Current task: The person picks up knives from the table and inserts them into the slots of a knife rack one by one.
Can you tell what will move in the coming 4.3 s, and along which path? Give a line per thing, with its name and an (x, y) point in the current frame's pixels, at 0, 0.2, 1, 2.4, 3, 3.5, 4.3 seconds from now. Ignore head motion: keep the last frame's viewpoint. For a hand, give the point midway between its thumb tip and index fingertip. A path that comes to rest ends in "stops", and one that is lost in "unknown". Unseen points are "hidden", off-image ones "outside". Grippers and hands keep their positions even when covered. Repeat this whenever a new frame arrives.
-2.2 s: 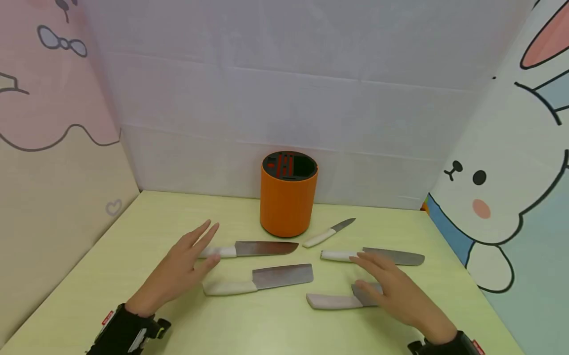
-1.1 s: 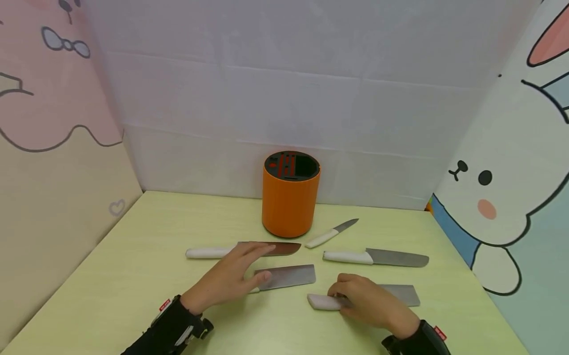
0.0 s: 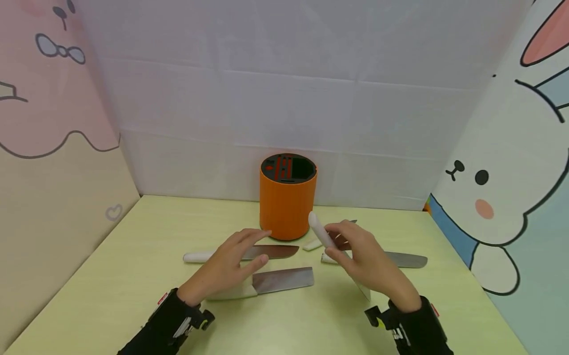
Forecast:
white-handled cleaver: (339, 254) (334, 249) (305, 228) (302, 228) (302, 227) (302, 221) (300, 165)
left hand: (267, 246) (267, 241) (269, 230) (309, 195) (310, 195) (307, 187) (308, 114)
right hand: (322, 244) (318, 234) (304, 211) (300, 214) (300, 215) (302, 211) (327, 220)

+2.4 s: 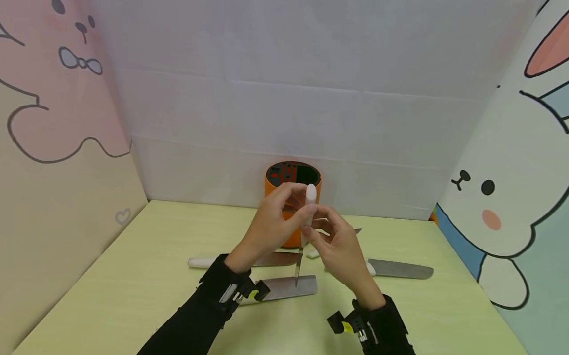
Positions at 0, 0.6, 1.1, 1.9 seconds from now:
white-handled cleaver: (305, 233) (304, 232) (305, 226) (303, 171)
left hand: (312, 200) (312, 201) (310, 192) (311, 122)
right hand: (303, 219) (303, 220) (305, 217) (330, 226)

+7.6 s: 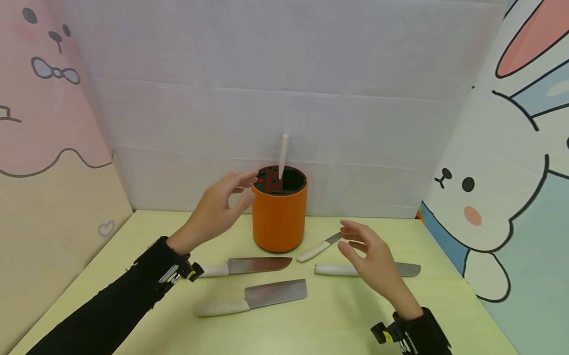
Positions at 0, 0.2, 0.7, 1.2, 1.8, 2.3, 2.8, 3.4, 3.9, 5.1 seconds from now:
white-handled santoku knife: (366, 269) (366, 269) (366, 269) (366, 269) (366, 269) (366, 269) (367, 270) (367, 271) (360, 266) (328, 235)
left hand: (255, 185) (249, 211) (245, 245) (246, 256) stops
right hand: (340, 234) (344, 238) (350, 252) (349, 260) (338, 267) (337, 270) (340, 273) (340, 273) (334, 260) (322, 224)

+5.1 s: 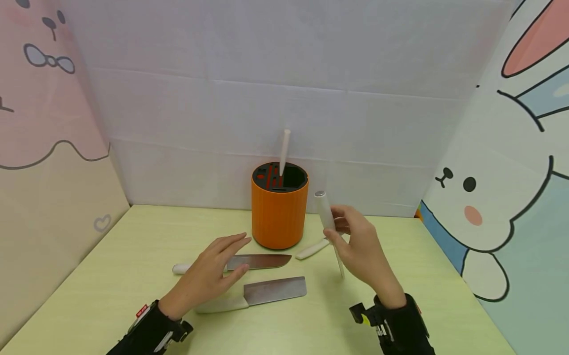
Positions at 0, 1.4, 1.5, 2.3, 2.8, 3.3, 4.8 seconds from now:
white-handled santoku knife: (331, 235) (311, 231) (311, 231) (310, 232) (312, 233) (311, 231) (299, 157)
left hand: (247, 252) (261, 246) (266, 241) (311, 191) (323, 190) (320, 194) (309, 100)
right hand: (324, 222) (311, 214) (312, 214) (311, 215) (310, 216) (310, 215) (320, 214)

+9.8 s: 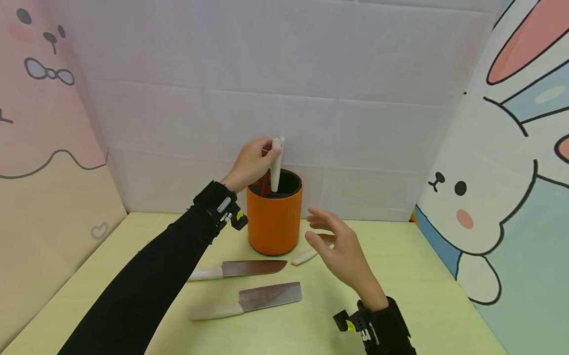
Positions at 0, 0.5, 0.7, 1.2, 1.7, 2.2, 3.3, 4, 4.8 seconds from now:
left hand: (279, 148) (274, 146) (265, 147) (244, 170) (243, 215) (243, 240) (246, 247) (250, 251) (250, 250)
right hand: (307, 222) (308, 222) (311, 221) (318, 222) (326, 228) (333, 234) (311, 254) (304, 257) (307, 259)

